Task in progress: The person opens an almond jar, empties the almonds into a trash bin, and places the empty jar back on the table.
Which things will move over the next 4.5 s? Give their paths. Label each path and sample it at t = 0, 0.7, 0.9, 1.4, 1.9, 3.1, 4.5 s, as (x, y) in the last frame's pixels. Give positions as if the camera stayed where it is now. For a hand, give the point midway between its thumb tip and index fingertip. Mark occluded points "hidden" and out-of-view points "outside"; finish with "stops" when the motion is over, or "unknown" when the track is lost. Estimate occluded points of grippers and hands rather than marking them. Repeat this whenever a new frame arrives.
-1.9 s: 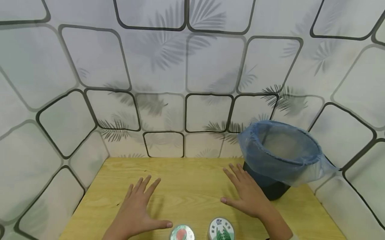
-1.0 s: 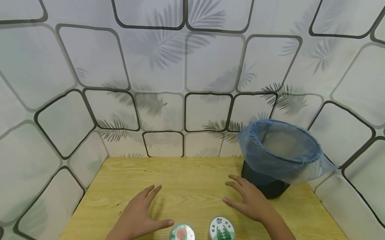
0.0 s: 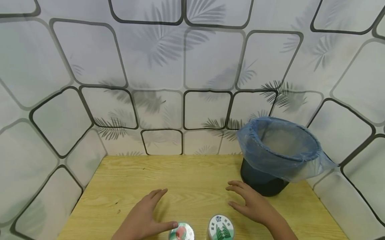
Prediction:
left hand: (172, 203) (173, 206) (175, 206) (177, 200) (181, 194) (199, 192) (216, 186)
right hand: (225, 196) (229, 196) (233, 191) (241, 182) (244, 178) (262, 168) (286, 158)

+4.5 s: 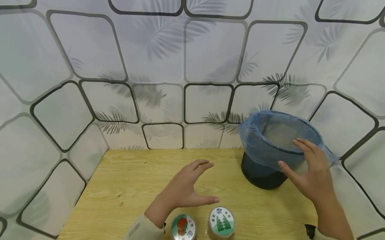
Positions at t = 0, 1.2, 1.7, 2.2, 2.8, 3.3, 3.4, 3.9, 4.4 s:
left hand: (216, 180) (228, 169) (232, 162) (234, 160) (248, 149) (272, 141) (277, 140) stops
right hand: (287, 152) (295, 137) (294, 136) (292, 138) (291, 140) (290, 141) (291, 141) (292, 142) (294, 145)

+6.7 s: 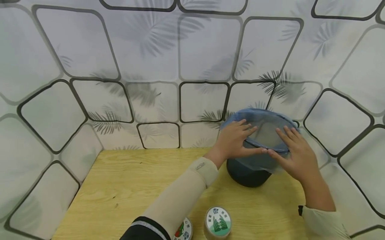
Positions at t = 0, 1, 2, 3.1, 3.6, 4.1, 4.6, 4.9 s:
black trash bin with blue liner: (257, 147) (245, 149) (234, 150) (219, 150) (210, 150) (203, 150) (199, 150) (198, 150)
left hand: (260, 139) (248, 143) (239, 144) (222, 144) (212, 144) (204, 145) (200, 146) (199, 147)
right hand: (272, 140) (260, 142) (250, 144) (232, 143) (223, 143) (216, 142) (212, 142) (211, 142)

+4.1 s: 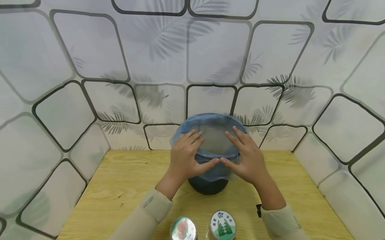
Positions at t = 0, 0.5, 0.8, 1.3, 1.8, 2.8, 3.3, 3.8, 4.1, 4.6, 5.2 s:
left hand: (211, 148) (206, 149) (205, 149) (205, 150) (205, 150) (205, 148) (198, 149) (193, 159) (192, 166) (195, 178) (197, 182)
right hand: (223, 145) (219, 145) (217, 145) (218, 145) (217, 145) (217, 145) (226, 143) (235, 153) (239, 160) (239, 172) (236, 195)

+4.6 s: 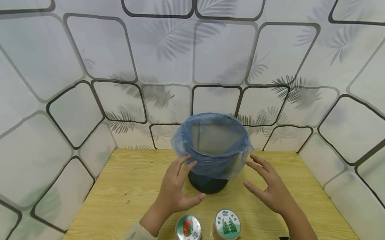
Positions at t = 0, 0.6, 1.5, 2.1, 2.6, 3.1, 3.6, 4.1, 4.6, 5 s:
left hand: (201, 176) (202, 180) (213, 192) (219, 205) (223, 216) (227, 224) (228, 225) stops
right hand: (244, 172) (241, 194) (241, 215) (237, 217) (233, 222) (230, 223) (228, 226) (225, 229) stops

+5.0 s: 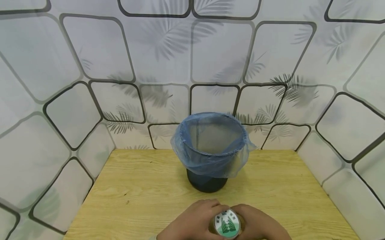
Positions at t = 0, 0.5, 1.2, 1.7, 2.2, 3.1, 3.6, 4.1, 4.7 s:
almond jar with green and white lid: (227, 224) (226, 223) (224, 219) (220, 216) (224, 213) (224, 209) stops
left hand: (229, 224) (229, 222) (227, 214) (225, 213) (224, 211) (222, 206) (221, 206) (220, 204) (222, 203)
right hand: (226, 228) (226, 224) (224, 218) (224, 217) (225, 212) (221, 207) stops

